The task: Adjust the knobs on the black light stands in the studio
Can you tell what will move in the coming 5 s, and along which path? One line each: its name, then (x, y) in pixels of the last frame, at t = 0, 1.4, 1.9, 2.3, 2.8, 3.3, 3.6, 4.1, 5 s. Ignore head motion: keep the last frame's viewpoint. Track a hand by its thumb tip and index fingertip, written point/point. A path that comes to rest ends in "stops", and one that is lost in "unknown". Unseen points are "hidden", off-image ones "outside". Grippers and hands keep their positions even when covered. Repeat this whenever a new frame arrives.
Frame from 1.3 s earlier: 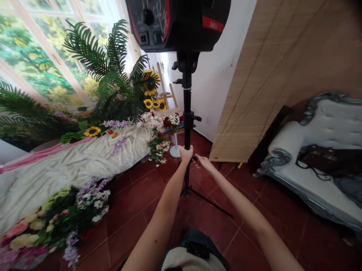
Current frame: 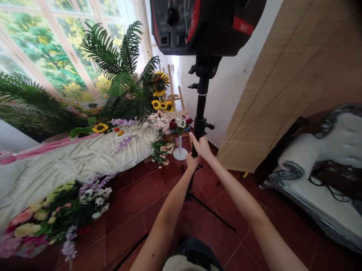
black light stand with red-striped ZHEYU studio light: (201, 107) (196, 142) (196, 142) (196, 142) (196, 141) (196, 142) (197, 142) (198, 143) hidden
right hand: (191, 137)/(192, 140) (190, 158)/(192, 157) (202, 172)/(205, 166) (204, 165)/(205, 167) (204, 167)/(205, 173) (202, 169)/(208, 170) (204, 167)/(211, 167) (203, 172)/(205, 168) outside

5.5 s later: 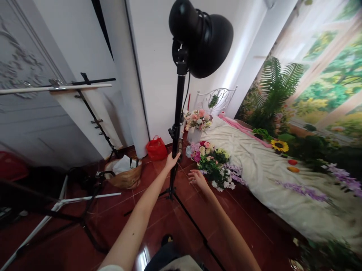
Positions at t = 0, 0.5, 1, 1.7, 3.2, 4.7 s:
black light stand with round dome lamp: (179, 105) (183, 106) (185, 107) (184, 106) (185, 103) (180, 124)
left hand: (180, 154)/(178, 156) (178, 155)/(177, 157) (177, 155)/(177, 158) (178, 155)/(177, 157) (177, 153)/(177, 157) (177, 162)/(176, 159)
right hand: (192, 173)/(192, 172) (179, 162)/(178, 158) (180, 162)/(180, 159) (180, 159)/(179, 159) unknown

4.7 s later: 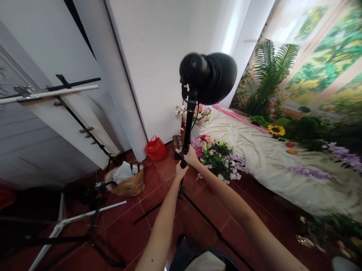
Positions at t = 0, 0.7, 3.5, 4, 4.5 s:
black light stand with round dome lamp: (189, 124) (187, 135) (179, 133) (186, 142) hidden
left hand: (189, 166)/(187, 162) (189, 164)/(187, 164) (190, 165)/(188, 163) (201, 173)/(195, 167) outside
right hand: (178, 151)/(183, 150) (183, 167)/(184, 156) (234, 222)/(235, 225) outside unknown

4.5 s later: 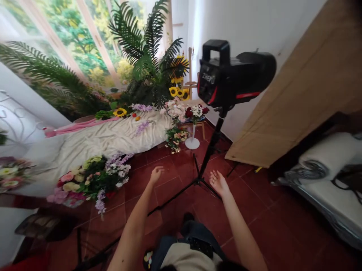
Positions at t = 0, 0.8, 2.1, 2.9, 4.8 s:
black light stand with red-striped ZHEYU studio light: (218, 126) (219, 124) (218, 125) (219, 125) (222, 116)
left hand: (162, 170)/(162, 168) (221, 141)/(219, 141) (221, 139)/(218, 141) (221, 140)/(219, 142) (218, 142)/(218, 141)
right hand: (216, 172)/(214, 172) (222, 148)/(227, 150) (227, 152)/(227, 153) (222, 153)/(221, 149) (211, 132)/(212, 133)

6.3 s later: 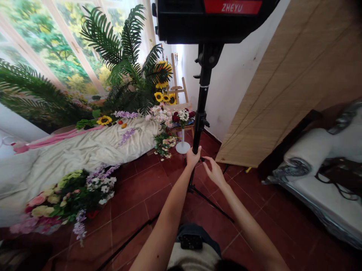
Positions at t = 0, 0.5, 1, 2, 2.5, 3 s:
right hand: (205, 164)/(203, 158) (203, 160)/(201, 165) (204, 156)/(208, 164) (203, 158)/(202, 164) (202, 158)/(206, 162) (202, 159)/(208, 158)

